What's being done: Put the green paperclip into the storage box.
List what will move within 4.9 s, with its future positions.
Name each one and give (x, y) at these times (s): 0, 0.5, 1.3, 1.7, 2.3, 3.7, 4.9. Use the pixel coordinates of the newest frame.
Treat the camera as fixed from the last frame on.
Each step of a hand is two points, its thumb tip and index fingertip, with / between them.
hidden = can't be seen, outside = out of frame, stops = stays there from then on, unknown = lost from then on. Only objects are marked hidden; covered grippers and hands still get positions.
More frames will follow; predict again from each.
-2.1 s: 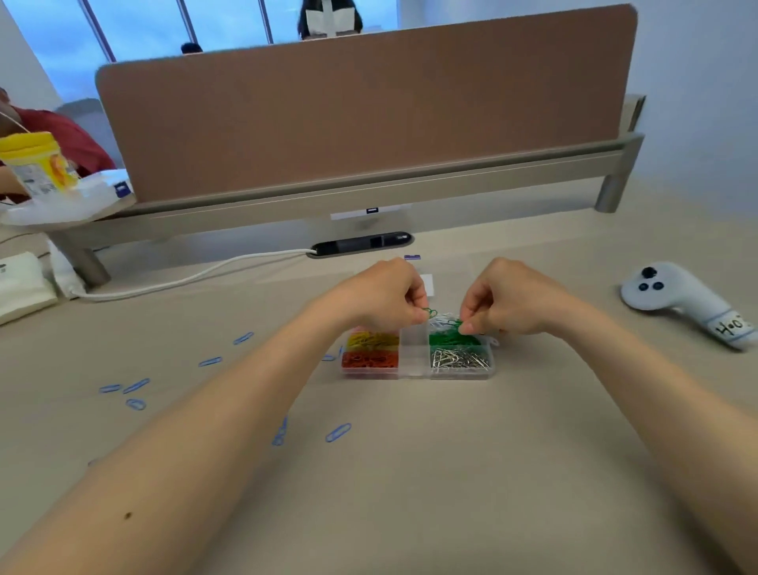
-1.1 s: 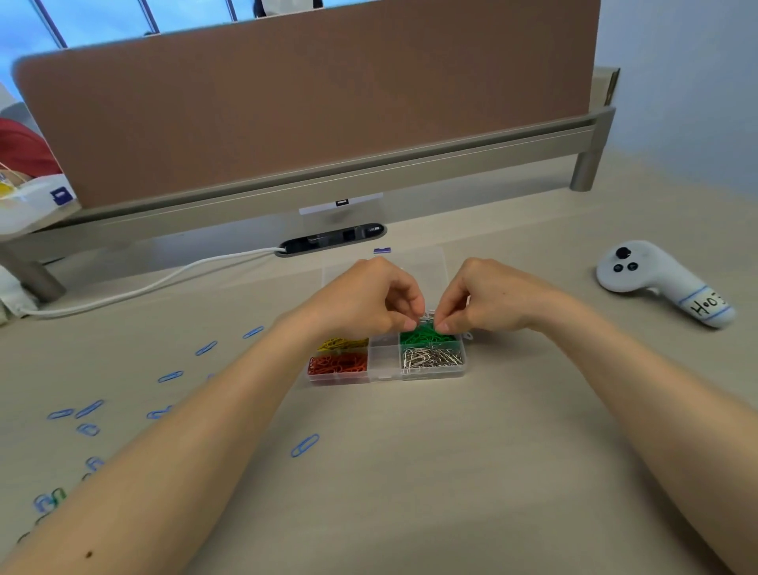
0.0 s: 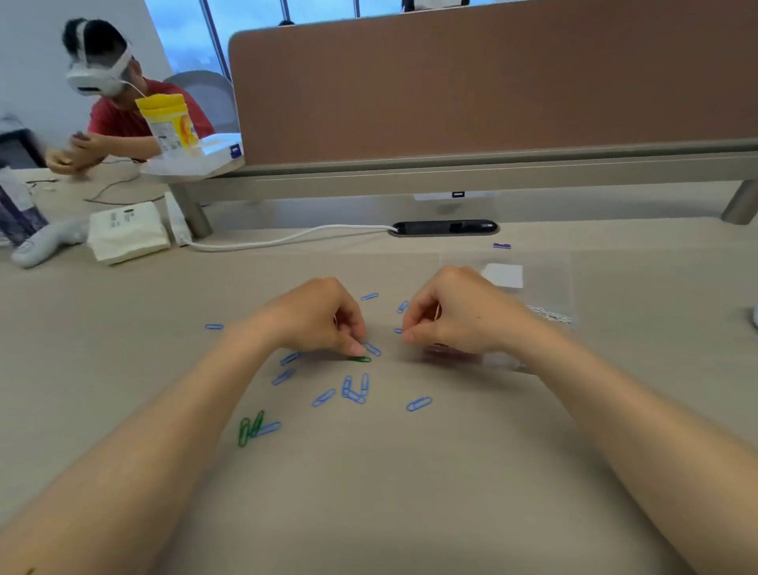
small bunch of green paperclips: hidden (216, 406) (216, 406) (216, 406) (226, 412) (230, 419) (224, 367)
small bunch of green paperclips: (251, 428) (251, 428) (251, 428) (249, 422) (244, 411) (243, 421) (270, 382)
left hand: (363, 355)/(360, 344) (310, 345)/(306, 347) (209, 389)/(205, 386) (236, 430)/(227, 379) (236, 432)/(234, 391) (234, 422)/(225, 413) (239, 373)/(231, 384)
right hand: (404, 335)/(408, 336) (301, 355)/(330, 362) (259, 415)/(255, 414) (250, 423)/(244, 403) (241, 406)/(242, 396) (248, 416)/(251, 411) (286, 384)/(289, 379)

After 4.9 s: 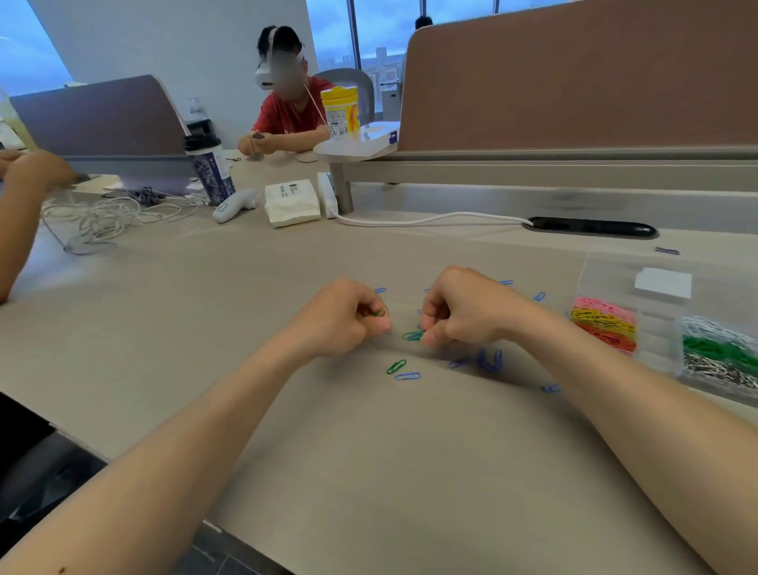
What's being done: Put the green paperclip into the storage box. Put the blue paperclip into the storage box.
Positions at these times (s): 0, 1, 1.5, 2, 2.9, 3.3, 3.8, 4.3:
small bunch of green paperclips: (379, 314) (470, 305) (683, 289) (713, 308) (705, 340) hidden hidden hidden
small bunch of green paperclips: (415, 336) (582, 298) (744, 320) (727, 347) (731, 349) hidden hidden hidden
left hand: (387, 323)/(382, 330) (475, 297)/(474, 302) (687, 289)/(682, 296) (719, 317)/(713, 318) (702, 336)/(720, 328) (618, 269)/(615, 272) (359, 274)/(362, 271) (429, 294)/(429, 279)
right hand: (426, 341)/(431, 335) (589, 310)/(602, 308) (749, 334)/outside (732, 356)/(738, 337) (729, 345)/(727, 338) (680, 288)/(677, 298) (538, 300)/(524, 298) (583, 308)/(568, 313)

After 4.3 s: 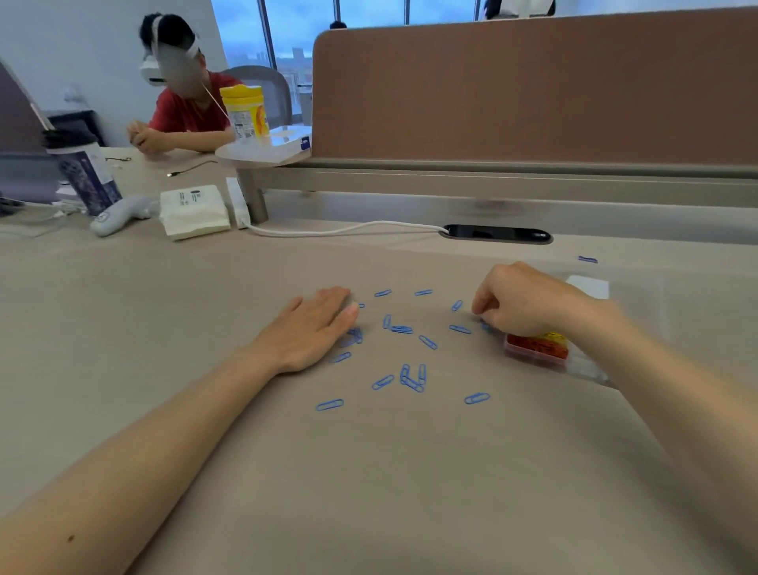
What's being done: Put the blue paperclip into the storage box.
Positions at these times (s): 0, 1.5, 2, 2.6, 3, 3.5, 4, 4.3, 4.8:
bunch of blue paperclips: (367, 332) (413, 346) (458, 364) (528, 410) (610, 417) (579, 409) (593, 404) (616, 344) (605, 283)
left hand: (351, 308)/(351, 292) (419, 412)/(388, 319) (487, 381)/(481, 344) (557, 425)/(550, 398) (631, 427)/(641, 415) (567, 440)/(555, 381) (586, 407)/(586, 398) (612, 349)/(609, 341) (599, 291)/(594, 282)
right hand: (496, 313)/(484, 318) (427, 373)/(439, 326) (462, 340)/(451, 349) (601, 327)/(578, 335) (640, 360)/(623, 364) (580, 446)/(572, 395) (600, 403)/(593, 405) (623, 347)/(621, 346) (606, 291)/(606, 285)

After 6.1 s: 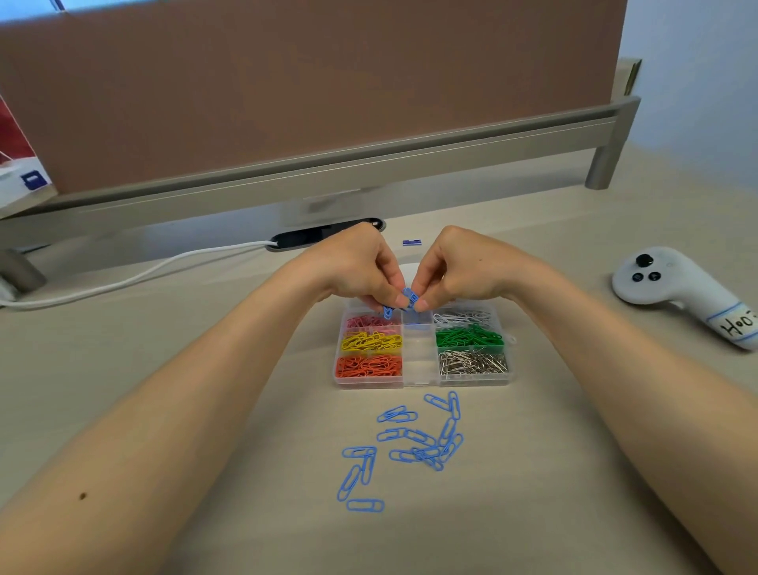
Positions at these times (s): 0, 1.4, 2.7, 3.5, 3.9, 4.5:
bunch of blue paperclips: (407, 300) (415, 315) (419, 321) stops
bunch of blue paperclips: (405, 446) (405, 446) (405, 446) (405, 444) (413, 436) (413, 303)
left hand: (402, 306)/(398, 294) (421, 306)/(414, 294) (349, 515)/(362, 419) (413, 459)/(405, 437) (411, 443)/(398, 434) (400, 313)/(387, 301)
right hand: (416, 309)/(410, 300) (433, 272)/(426, 274) (455, 424)/(459, 392) (404, 460)/(403, 443) (431, 430)/(419, 439) (415, 295)/(413, 288)

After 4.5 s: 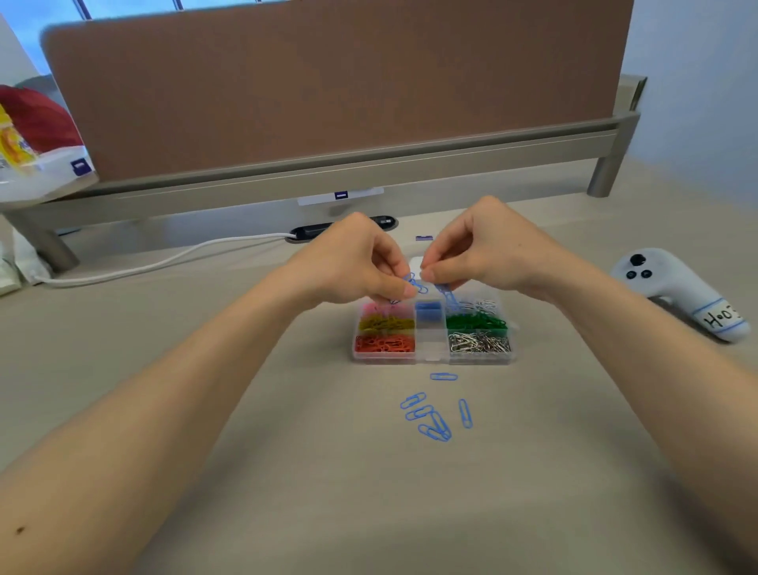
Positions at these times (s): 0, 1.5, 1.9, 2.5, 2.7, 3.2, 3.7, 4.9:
bunch of blue paperclips: (426, 287) (426, 283) (429, 302) stops
bunch of blue paperclips: (434, 415) (434, 415) (434, 415) (434, 415) (434, 415) (433, 409) (439, 404) (448, 394)
left hand: (414, 295)/(403, 284) (425, 289)/(418, 283) (440, 302)/(432, 288) (429, 296)/(425, 287) (432, 311)/(414, 304) (440, 439)/(426, 393) (429, 413)/(425, 399) (439, 400)/(440, 397)
right hand: (429, 279)/(427, 273) (445, 262)/(444, 261) (444, 257)/(442, 259) (438, 276)/(435, 277) (441, 290)/(437, 288) (441, 427)/(462, 411) (429, 422)/(441, 394) (449, 400)/(463, 396)

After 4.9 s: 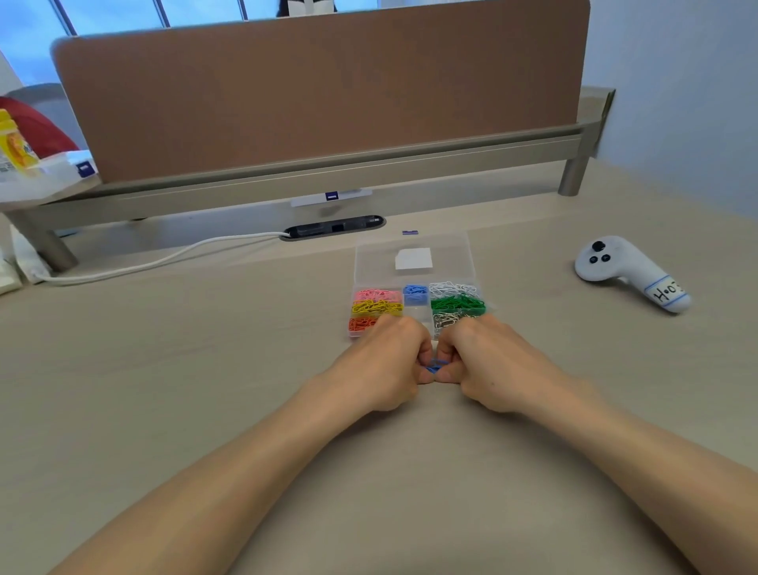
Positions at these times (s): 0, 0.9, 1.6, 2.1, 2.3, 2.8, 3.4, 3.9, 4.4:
bunch of blue paperclips: (435, 366) (434, 326) (415, 267) (416, 275) (419, 277) (415, 285) stops
left hand: (427, 371)/(427, 368) (419, 330)/(423, 338) (411, 271)/(412, 269) (420, 289)/(414, 275) (417, 290)/(412, 273) (409, 267)/(410, 269) (411, 283)/(409, 282) (414, 282)/(410, 279) (375, 245)/(367, 240)
right hand: (436, 370)/(447, 364) (445, 329)/(454, 338) (416, 271)/(418, 268) (417, 282)/(418, 275) (421, 285)/(422, 273) (414, 283)/(410, 274) (422, 284)/(409, 273) (414, 294)/(410, 280) (427, 292)/(437, 274)

